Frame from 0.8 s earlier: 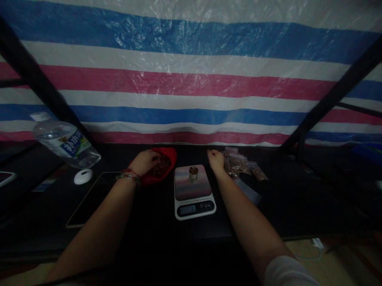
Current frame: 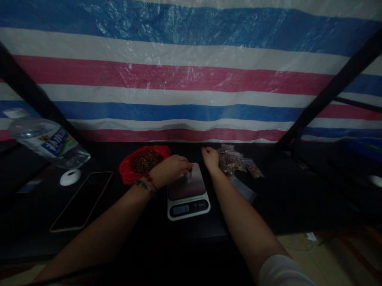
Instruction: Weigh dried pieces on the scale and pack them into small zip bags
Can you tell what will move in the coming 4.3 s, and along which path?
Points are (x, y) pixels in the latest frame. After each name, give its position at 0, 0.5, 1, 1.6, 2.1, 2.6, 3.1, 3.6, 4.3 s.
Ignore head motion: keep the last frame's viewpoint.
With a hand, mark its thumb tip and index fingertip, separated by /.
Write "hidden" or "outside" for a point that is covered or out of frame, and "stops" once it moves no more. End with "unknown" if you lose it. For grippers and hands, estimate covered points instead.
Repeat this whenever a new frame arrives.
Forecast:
left hand: (190, 171)/(193, 170) (189, 170)/(194, 165) (189, 175)/(192, 165) (199, 171)/(199, 173) (189, 155)/(190, 152) (189, 171)/(190, 170) (191, 173)/(191, 173) (152, 156)/(153, 156) (158, 161)/(161, 160)

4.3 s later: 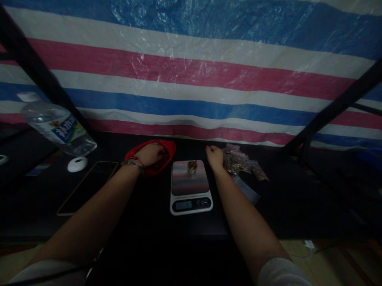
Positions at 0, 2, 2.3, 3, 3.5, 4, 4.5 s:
red plastic bag of dried pieces: (153, 157) (153, 157) (148, 158) (158, 157) (147, 141) (150, 156) (149, 156)
left hand: (163, 156)/(166, 155) (151, 148)/(150, 144) (139, 148)/(139, 146) (164, 177)/(163, 160) (143, 140)/(145, 138) (148, 141)/(149, 138) unknown

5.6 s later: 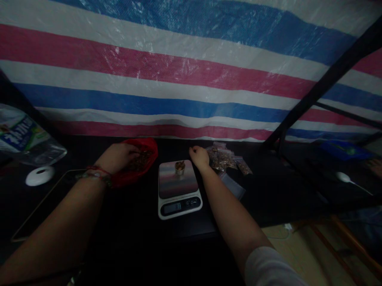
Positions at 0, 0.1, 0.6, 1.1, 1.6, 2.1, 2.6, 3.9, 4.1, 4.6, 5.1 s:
left hand: (140, 154)/(141, 153) (145, 153)/(146, 152) (179, 187)/(181, 191) (179, 187)/(182, 184) (169, 185)/(164, 184) (166, 181)/(157, 182) (170, 192)/(171, 189) (157, 168)/(160, 168) (166, 183)/(169, 184) (168, 186)/(174, 185) (167, 186)/(173, 184)

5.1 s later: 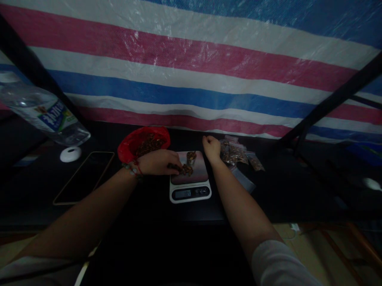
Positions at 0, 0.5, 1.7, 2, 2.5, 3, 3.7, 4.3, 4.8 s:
small clear zip bag: hidden hidden hidden hidden hidden hidden (231, 174) (229, 177) (239, 169)
left hand: (178, 173)/(184, 172) (179, 170)/(184, 173) (177, 161)/(181, 167) (175, 155)/(177, 158) (160, 140)/(165, 140) (154, 142)/(157, 142) (160, 139)/(164, 138) (168, 143)/(171, 141) (170, 144)/(173, 142)
right hand: (204, 137)/(206, 145) (204, 136)/(206, 145) (204, 136)/(206, 145) (204, 137)/(206, 145) (204, 136)/(206, 145) (224, 128)/(221, 137) (229, 180)/(228, 179) (229, 186)/(228, 182) (240, 169)/(238, 168)

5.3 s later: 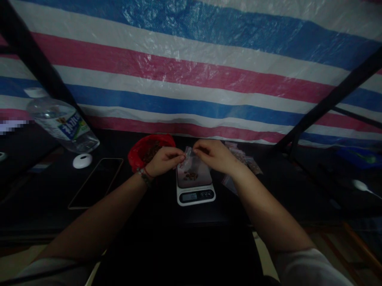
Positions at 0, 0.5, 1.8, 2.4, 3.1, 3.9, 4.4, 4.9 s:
small clear zip bag: (189, 161) (179, 146) (180, 149) (180, 154) (184, 161) (186, 161) stops
left hand: (186, 156)/(184, 161) (181, 149)/(181, 150) (184, 157)/(182, 162) (182, 166)/(184, 148) (186, 164)/(185, 152) (193, 168)/(189, 156) (194, 170)/(192, 152) (191, 166)/(190, 151)
right hand: (196, 150)/(193, 152) (179, 158)/(179, 147) (190, 157)/(182, 154) (192, 150)/(189, 147) (195, 166)/(194, 156) (194, 165)/(195, 157) (195, 163)/(193, 151) (197, 166)/(193, 149)

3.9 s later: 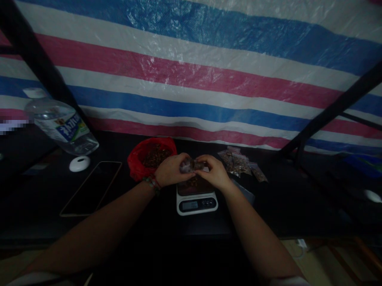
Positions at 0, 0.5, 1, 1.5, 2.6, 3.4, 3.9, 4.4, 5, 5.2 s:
small clear cup: (200, 166) (200, 166) (200, 166) (215, 160) stops
small clear zip bag: (187, 166) (190, 166) (189, 166) (165, 154) (167, 155) (185, 168) (185, 169) (186, 168) (182, 163) (182, 163)
handful of brown dried pieces: (192, 182) (192, 182) (192, 182) (192, 182) (194, 177) (197, 169) (190, 166) hidden hidden hidden
left hand: (194, 174)/(191, 161) (196, 176)/(194, 157) (192, 172)/(192, 156) (161, 140)/(169, 143) (166, 143)/(172, 143) (188, 174)/(191, 154) (192, 175)/(196, 159) (191, 173)/(193, 156) (187, 164)/(186, 152) (187, 166)/(187, 153)
right hand: (196, 171)/(197, 163) (197, 169)/(195, 156) (199, 172)/(195, 154) (211, 164)/(213, 155) (193, 181)/(189, 178) (197, 170)/(190, 169) (188, 168)/(185, 164) (193, 166)/(183, 167) (189, 180)/(187, 178) (193, 177)/(189, 178)

